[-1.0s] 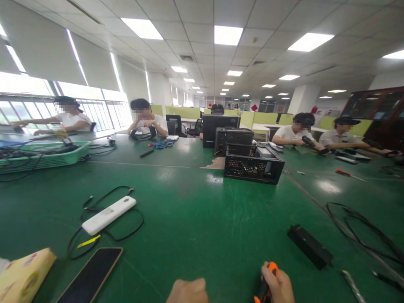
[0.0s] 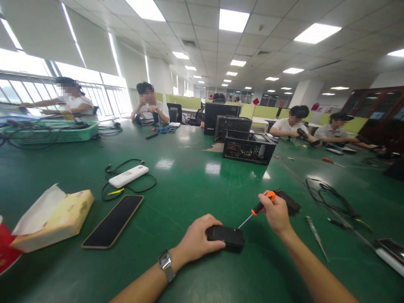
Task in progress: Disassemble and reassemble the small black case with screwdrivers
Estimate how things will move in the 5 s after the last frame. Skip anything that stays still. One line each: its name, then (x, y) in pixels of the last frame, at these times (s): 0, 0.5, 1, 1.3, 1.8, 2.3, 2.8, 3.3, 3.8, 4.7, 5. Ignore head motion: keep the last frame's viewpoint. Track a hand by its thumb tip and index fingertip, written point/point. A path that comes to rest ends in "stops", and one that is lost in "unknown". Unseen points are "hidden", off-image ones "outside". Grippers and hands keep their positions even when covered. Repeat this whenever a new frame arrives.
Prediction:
small black case: (225, 238) (225, 240) (224, 239) (223, 239) (224, 239) (226, 256) (225, 256) (226, 254) (224, 244) (219, 230) (219, 230)
orange and black screwdriver: (257, 210) (254, 210) (247, 206) (247, 208) (245, 207) (249, 221) (250, 225) (252, 225) (248, 220) (239, 218) (238, 220)
left hand: (224, 246)/(223, 230) (224, 247)/(223, 230) (220, 245)/(219, 227) (218, 244)/(218, 228) (217, 243)/(216, 227) (221, 260)/(220, 241) (219, 265)/(218, 244) (219, 263)/(219, 242) (218, 250)/(215, 232) (215, 237)/(212, 221) (214, 237)/(212, 221)
right hand: (259, 195)/(263, 205) (256, 197)/(261, 208) (244, 198)/(246, 187) (250, 194)/(249, 191) (253, 190)/(250, 185) (258, 199)/(252, 194) (261, 205)/(255, 197) (263, 209)/(258, 201) (251, 208)/(253, 196) (250, 209)/(249, 197) (250, 210)/(249, 198)

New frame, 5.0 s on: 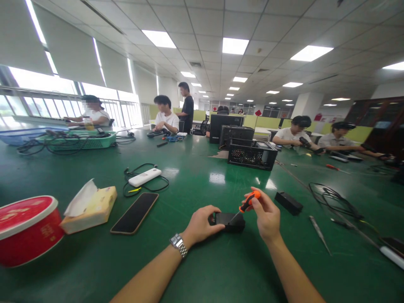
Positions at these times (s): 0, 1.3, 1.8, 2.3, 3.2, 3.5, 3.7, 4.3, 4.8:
small black case: (227, 221) (232, 231) stops
orange and black screwdriver: (244, 207) (251, 210) (256, 211) (258, 212) hidden (252, 146) (244, 139) hidden (250, 199)
left hand: (223, 227)/(221, 214) (226, 238)/(223, 223) stops
right hand: (254, 198)/(252, 189) (256, 199)/(254, 189) (256, 199)/(255, 189) (256, 200)/(257, 190) (258, 206)/(258, 196) (254, 207)/(257, 203) (253, 208)/(258, 198) (257, 205)/(260, 201) (252, 205)/(256, 209)

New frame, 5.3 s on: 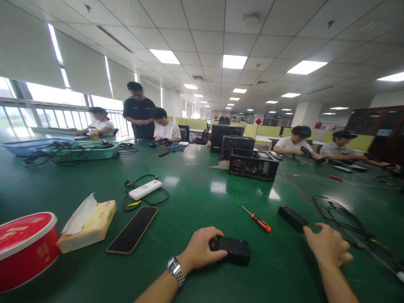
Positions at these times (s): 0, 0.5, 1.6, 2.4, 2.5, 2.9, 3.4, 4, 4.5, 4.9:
small black case: (230, 249) (225, 238) (219, 231) (218, 229) (218, 228) stops
clear-handled tester screwdriver: (325, 243) (324, 234) (245, 231) (240, 235) (237, 239) (236, 244) (239, 239) (234, 242) (233, 242) (228, 241)
left hand: (225, 253)/(223, 238) (219, 243)/(217, 232) (217, 227)/(212, 225) (217, 225)/(212, 224) (216, 225)/(212, 224) (216, 225)/(212, 223) (215, 225)/(211, 223) (217, 228)/(213, 224) (218, 233)/(215, 224) (217, 229)/(215, 222)
right hand: (303, 224)/(313, 225) (322, 225)/(327, 223) (254, 228)/(250, 226) (246, 242)/(241, 234) (243, 247)/(237, 239) (242, 254)/(238, 255) (244, 249)/(238, 246) (236, 251)/(232, 246) (236, 249)/(230, 242) (229, 267)/(223, 257)

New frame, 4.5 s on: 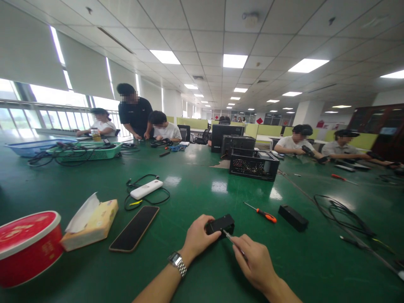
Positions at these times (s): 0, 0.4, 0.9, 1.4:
clear-handled tester screwdriver: (233, 242) (228, 240) (253, 232) (247, 236)
right hand: (236, 249)/(230, 242) (230, 267)/(223, 257) (256, 240)/(250, 224) (250, 245)/(245, 232)

